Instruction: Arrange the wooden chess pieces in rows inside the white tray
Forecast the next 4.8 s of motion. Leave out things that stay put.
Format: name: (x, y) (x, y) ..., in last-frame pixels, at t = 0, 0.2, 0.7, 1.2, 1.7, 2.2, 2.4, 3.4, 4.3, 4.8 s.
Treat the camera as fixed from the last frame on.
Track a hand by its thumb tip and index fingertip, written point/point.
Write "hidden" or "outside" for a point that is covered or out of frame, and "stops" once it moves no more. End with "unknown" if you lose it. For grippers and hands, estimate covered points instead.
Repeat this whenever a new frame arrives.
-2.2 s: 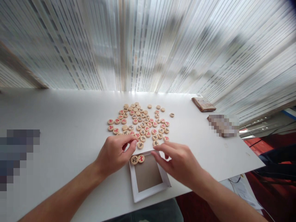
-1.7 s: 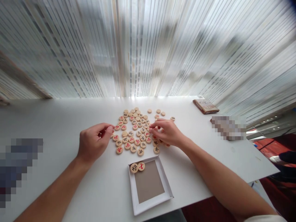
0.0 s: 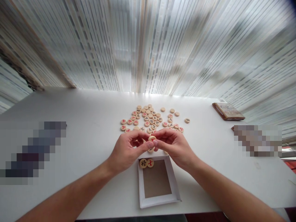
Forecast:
left hand: (155, 144)/(154, 140) (154, 143)/(157, 143) (151, 144)/(158, 137) (154, 143)/(158, 134) (154, 149)/(158, 145) (154, 144)/(154, 136) (157, 146)/(155, 138) (155, 143)/(155, 139) (154, 143)/(153, 137) (152, 141)/(153, 136)
right hand: (152, 144)/(152, 138) (150, 147)/(154, 143) (152, 139)/(156, 143) (153, 145)/(149, 135) (152, 150)/(153, 145) (155, 144)/(150, 136) (152, 149)/(152, 140) (154, 142)/(150, 140) (152, 149)/(152, 135) (152, 151)/(153, 138)

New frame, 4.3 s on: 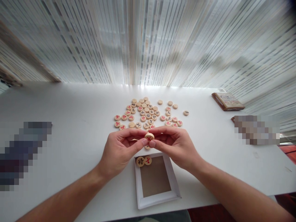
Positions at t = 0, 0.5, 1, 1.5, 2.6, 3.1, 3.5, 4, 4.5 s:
left hand: (151, 140)/(149, 134) (148, 138)/(150, 133) (149, 139)/(150, 133) (151, 140)/(159, 136) (151, 137)/(156, 140) (153, 142)/(156, 140) (152, 142)/(155, 140) (153, 142)/(157, 136) (150, 138)/(157, 143)
right hand: (148, 148)/(148, 132) (149, 150)/(150, 135) (150, 145)/(148, 134) (148, 145)/(148, 138) (153, 137)/(145, 135) (149, 148)/(148, 138) (151, 143)/(148, 136) (152, 138)/(146, 136) (149, 148)/(144, 133)

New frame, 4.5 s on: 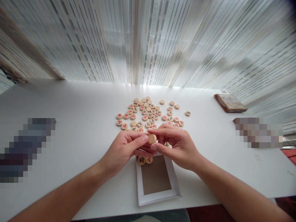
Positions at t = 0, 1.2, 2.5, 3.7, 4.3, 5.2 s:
round wooden chess piece with red character: (152, 139) (152, 149) hidden hidden hidden hidden
round wooden chess piece with black character: hidden hidden hidden (160, 125) (153, 131) (152, 134)
left hand: (152, 136)/(159, 142) (136, 125)/(141, 127) (134, 123)/(138, 123) (133, 125)/(135, 126) (148, 139)/(146, 134) (151, 138)/(153, 132)
right hand: (151, 146)/(146, 131) (154, 153)/(152, 150) (162, 127)/(164, 133) (161, 127)/(158, 126) (154, 135)/(154, 130) (148, 140)/(151, 136)

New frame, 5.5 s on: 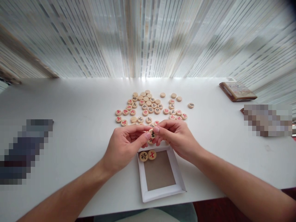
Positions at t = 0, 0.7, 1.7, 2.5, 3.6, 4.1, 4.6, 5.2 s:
left hand: (154, 134)/(157, 129) (153, 134)/(155, 132) (156, 139)/(157, 131) (154, 134)/(153, 127) (156, 138)/(154, 129) (153, 134)/(152, 130) (154, 134)/(152, 132) (154, 138)/(148, 129)
right hand: (151, 132)/(152, 135) (152, 135)/(150, 131) (150, 145)/(155, 134) (152, 143)/(151, 126) (153, 146)/(151, 129) (151, 143)/(151, 127) (151, 141)/(150, 128) (153, 141)/(149, 132)

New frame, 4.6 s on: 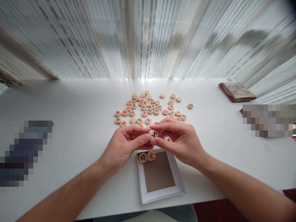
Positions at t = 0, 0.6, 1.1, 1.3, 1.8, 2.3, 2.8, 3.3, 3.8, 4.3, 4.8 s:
left hand: (153, 135)/(151, 133) (153, 139)/(147, 130) (153, 143)/(148, 132) (154, 139)/(152, 130) (152, 137)/(149, 128) (155, 139)/(152, 131) (157, 144)/(155, 134) (155, 139)/(155, 131) (156, 140)/(152, 133) (152, 133)/(157, 133) (151, 133)/(155, 135)
right hand: (150, 143)/(149, 129) (152, 143)/(148, 134) (149, 149)/(153, 136) (152, 142)/(153, 136) (153, 139)/(151, 130) (151, 149)/(153, 132) (153, 137)/(155, 136) (152, 148)/(153, 135) (151, 147)/(152, 136) (150, 143)/(144, 133) (153, 142)/(150, 135)

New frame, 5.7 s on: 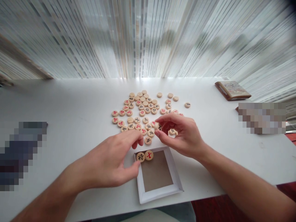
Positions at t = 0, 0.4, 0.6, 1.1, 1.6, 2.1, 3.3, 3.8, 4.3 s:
round wooden chess piece with black character: (158, 127) (159, 158) (160, 156) (159, 154) stops
left hand: (136, 160)/(140, 152) (132, 154)/(130, 154) (137, 150)/(134, 153) (141, 149)/(145, 158) (140, 150)/(143, 160) (141, 151)/(143, 163) (147, 159)/(133, 156) (157, 200)/(148, 169) (149, 189)/(156, 175)
right hand: (156, 132)/(157, 125) (162, 163)/(165, 160) (162, 162)/(166, 159) (163, 157)/(164, 157) (159, 154)/(166, 159) (160, 155)/(163, 159) (168, 117)/(177, 127) (167, 117)/(177, 127) (166, 118)/(176, 127)

